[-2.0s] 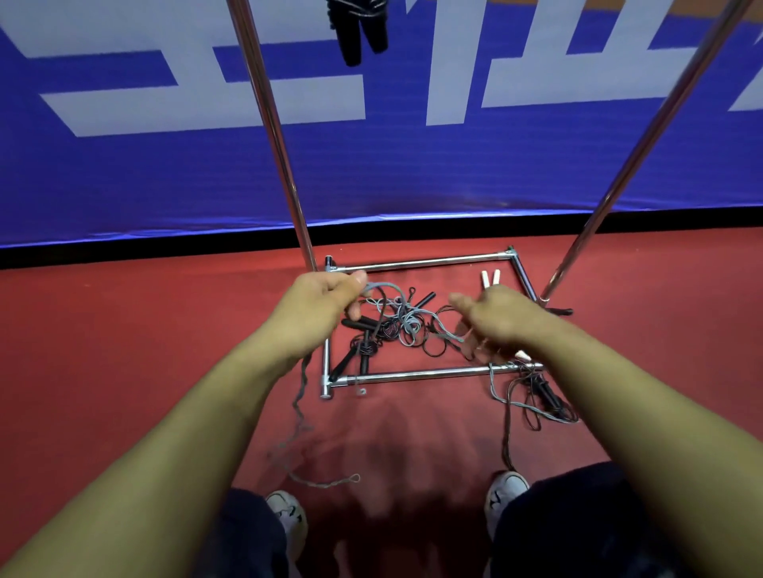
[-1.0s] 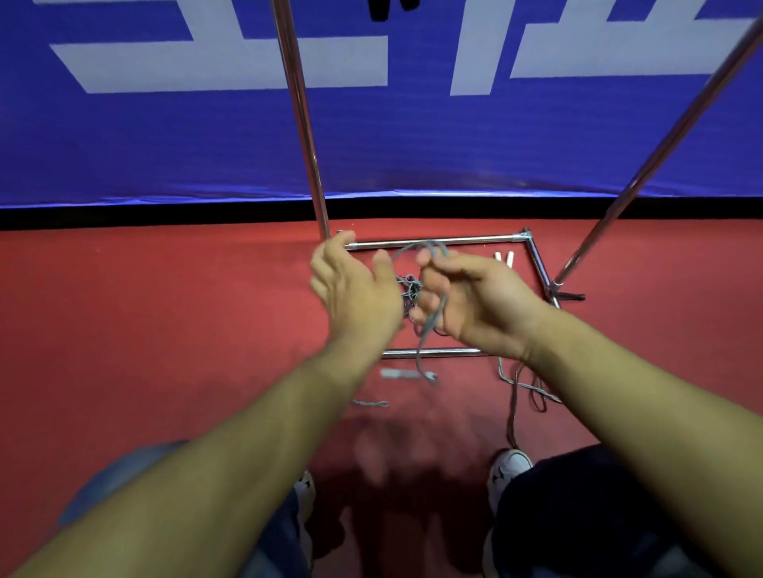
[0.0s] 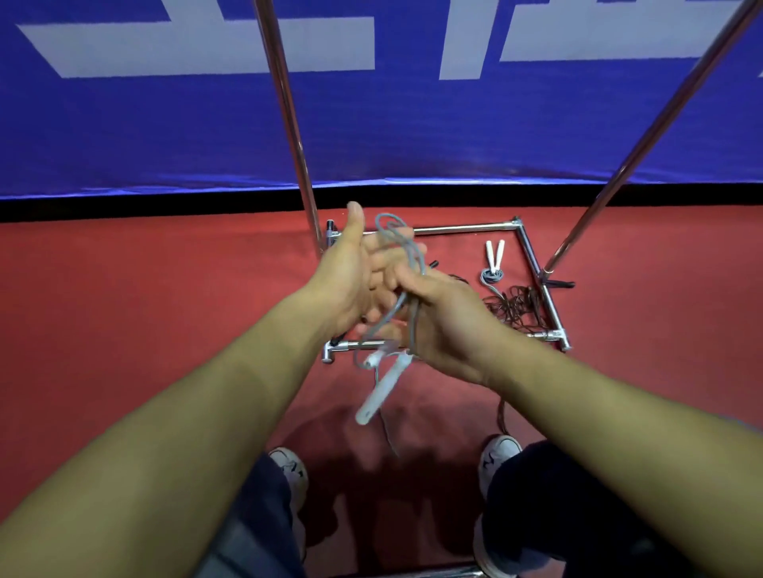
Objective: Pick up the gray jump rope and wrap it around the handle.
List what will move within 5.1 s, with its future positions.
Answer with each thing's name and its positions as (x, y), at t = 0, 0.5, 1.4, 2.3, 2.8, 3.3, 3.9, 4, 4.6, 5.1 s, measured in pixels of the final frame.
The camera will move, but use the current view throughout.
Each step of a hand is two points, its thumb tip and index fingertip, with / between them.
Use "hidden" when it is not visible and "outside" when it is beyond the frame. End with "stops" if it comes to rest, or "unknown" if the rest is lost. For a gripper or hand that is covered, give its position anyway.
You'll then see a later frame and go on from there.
gray jump rope with white handles: (399, 316) (451, 315) (399, 262) hidden (388, 276) (423, 242) (402, 272) (386, 274) (407, 281) (381, 279)
left hand: (363, 205)/(418, 244) (475, 321)/(465, 322) (445, 256)/(421, 291) outside (419, 177)/(427, 222) (392, 267)/(394, 285) (340, 274)/(361, 277) (342, 270)/(352, 277) (385, 297)/(376, 315) (346, 269)/(364, 279)
right hand: (386, 269)/(390, 289) (488, 211)/(468, 221) (403, 301)/(386, 286) unknown

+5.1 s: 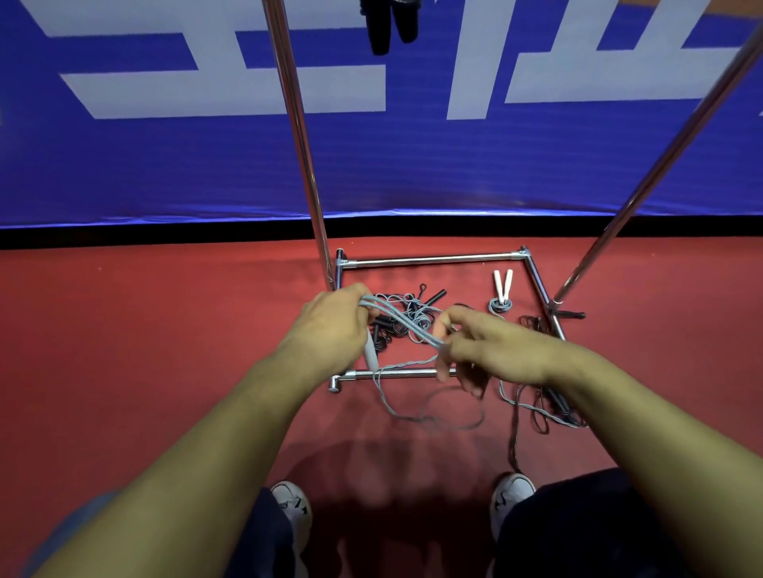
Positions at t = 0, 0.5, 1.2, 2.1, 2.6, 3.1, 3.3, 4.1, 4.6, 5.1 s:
gray jump rope with white handles: (391, 315) (389, 324) (446, 292) (416, 327) (385, 294) (375, 262) (388, 283) (385, 274) (349, 252) (332, 239)
left hand: (357, 304)/(373, 314) (361, 317)/(384, 306) (436, 290)/(432, 296) (376, 269)/(405, 265) (337, 245)/(353, 237) (307, 238)/(330, 228) (326, 251)/(355, 238) (312, 233)/(340, 221) (272, 240)/(294, 218) (254, 226)/(278, 207)
right hand: (439, 351)/(438, 349) (389, 338)/(384, 367) (455, 264)/(439, 284) (414, 321)/(395, 312) (381, 356)/(388, 334) (400, 306)/(372, 331) (381, 354)/(366, 360) (386, 336)/(389, 352) (387, 330)/(380, 358) (410, 293)/(383, 301)

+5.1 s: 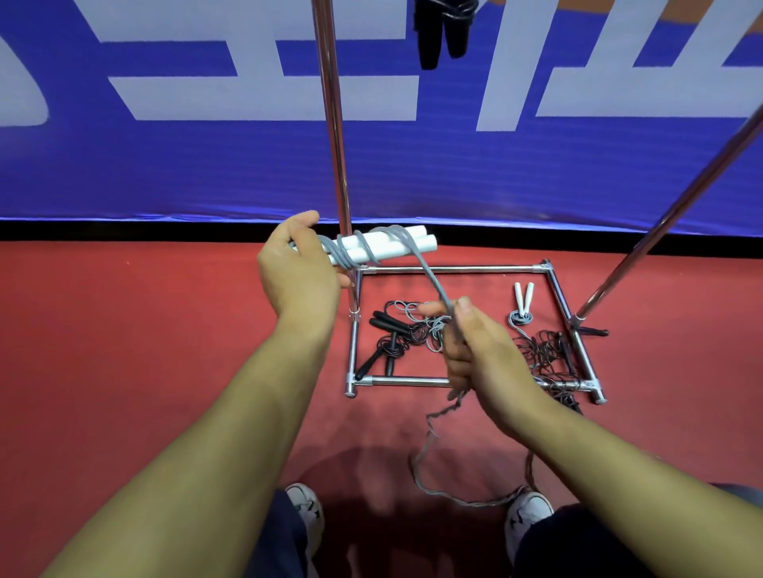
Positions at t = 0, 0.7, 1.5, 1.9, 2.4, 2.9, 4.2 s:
gray jump rope with white handles: (372, 247) (421, 308) (410, 273) (428, 281) (427, 315) (413, 287) (413, 309)
left hand: (296, 230)/(320, 213) (360, 250)/(387, 252) (334, 254)/(360, 238) (355, 271)/(381, 256) (379, 262)/(413, 264) (347, 244)/(376, 243) (354, 256)/(381, 260)
right hand: (447, 304)/(418, 310) (492, 286)/(491, 284) (444, 305)/(428, 315) (454, 274)/(465, 332) (451, 332)/(429, 325) (419, 343)/(433, 341) (486, 277)/(469, 267)

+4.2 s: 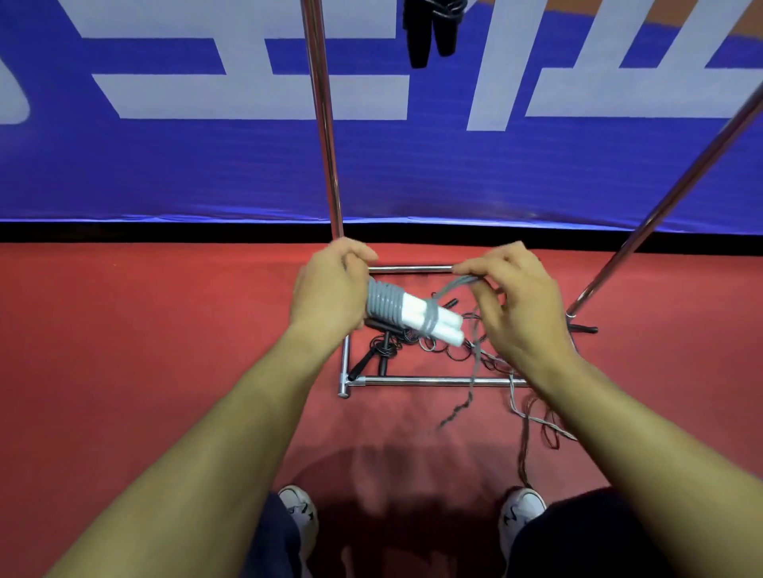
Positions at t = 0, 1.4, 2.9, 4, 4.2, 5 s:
gray jump rope with white handles: (405, 309) (415, 284) (376, 262) (389, 264) (373, 255) (350, 239)
left hand: (345, 256)/(373, 260) (338, 272)/(359, 254) (312, 243)/(332, 230) (306, 254)/(325, 239) (290, 243)/(309, 230) (263, 244)/(276, 225)
right hand: (477, 276)/(461, 266) (429, 289)/(430, 351) (448, 326)/(427, 319) (416, 332)/(401, 378) (393, 377)/(371, 363) (429, 349)/(402, 355)

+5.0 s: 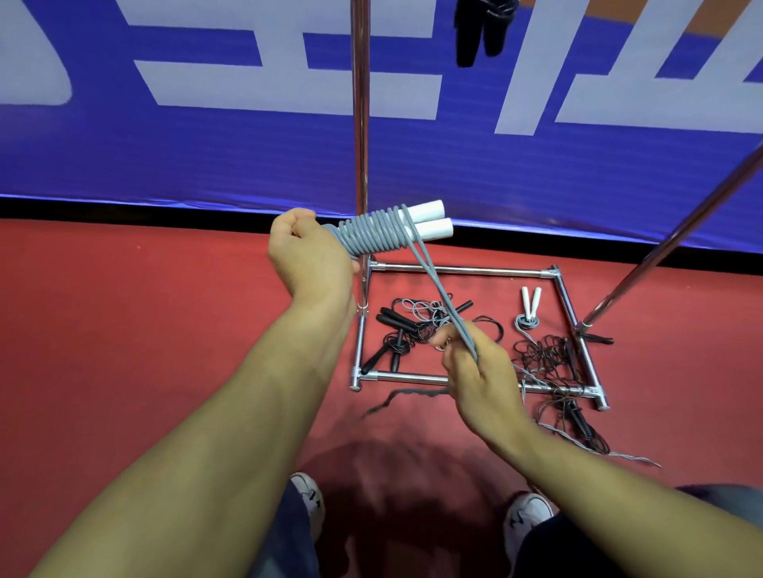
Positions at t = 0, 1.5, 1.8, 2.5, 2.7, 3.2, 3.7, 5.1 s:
gray jump rope with white handles: (386, 230) (424, 290) (431, 296) (445, 271) (426, 258) (421, 248) (411, 246) (418, 275)
left hand: (302, 230)/(317, 212) (375, 251)/(394, 247) (367, 246)/(393, 250) (363, 250)/(386, 240) (342, 244)/(361, 230) (337, 228)/(361, 209) (326, 231)/(342, 221) (343, 250)/(367, 233)
right hand: (456, 343)/(430, 346) (489, 315)/(491, 312) (498, 288)/(494, 301) (440, 318)/(431, 347) (444, 316)/(426, 365) (425, 357)/(433, 370) (448, 327)/(426, 369) (452, 334)/(453, 303)

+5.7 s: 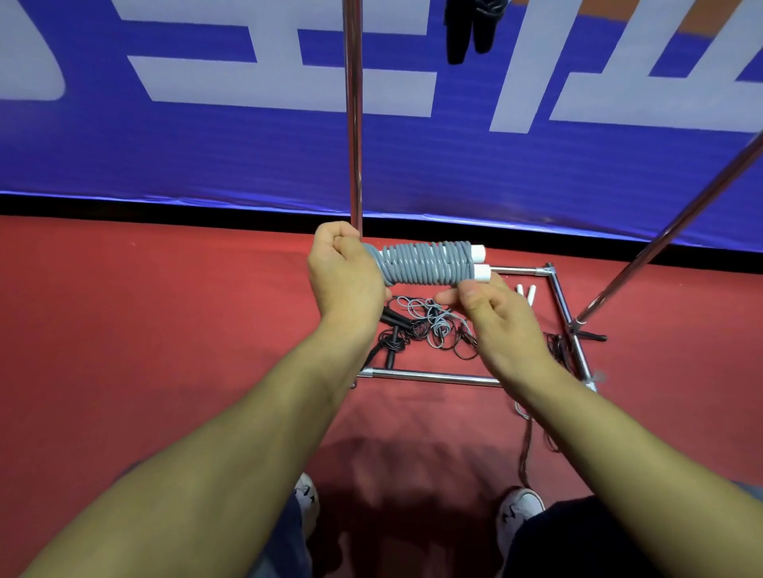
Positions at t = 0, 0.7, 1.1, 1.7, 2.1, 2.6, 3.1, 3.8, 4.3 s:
gray jump rope with white handles: (424, 262) (428, 259) (399, 246) (399, 236) (367, 223) (390, 236) (380, 235) (381, 237) (373, 233)
left hand: (341, 250)/(362, 238) (342, 251)/(363, 238) (318, 236)/(334, 223) (314, 232)/(329, 221) (287, 237)/(298, 218) (304, 221)/(319, 215) (300, 247)/(309, 226) (297, 231)/(311, 219) (297, 243)/(306, 227)
right hand: (463, 276)/(438, 298) (465, 285)/(422, 329) (417, 359)/(402, 339) (468, 321)/(453, 314) (477, 314)/(446, 306) (423, 360)/(446, 361) (446, 321)/(430, 338) (463, 334)/(456, 334) (461, 320)/(429, 329)

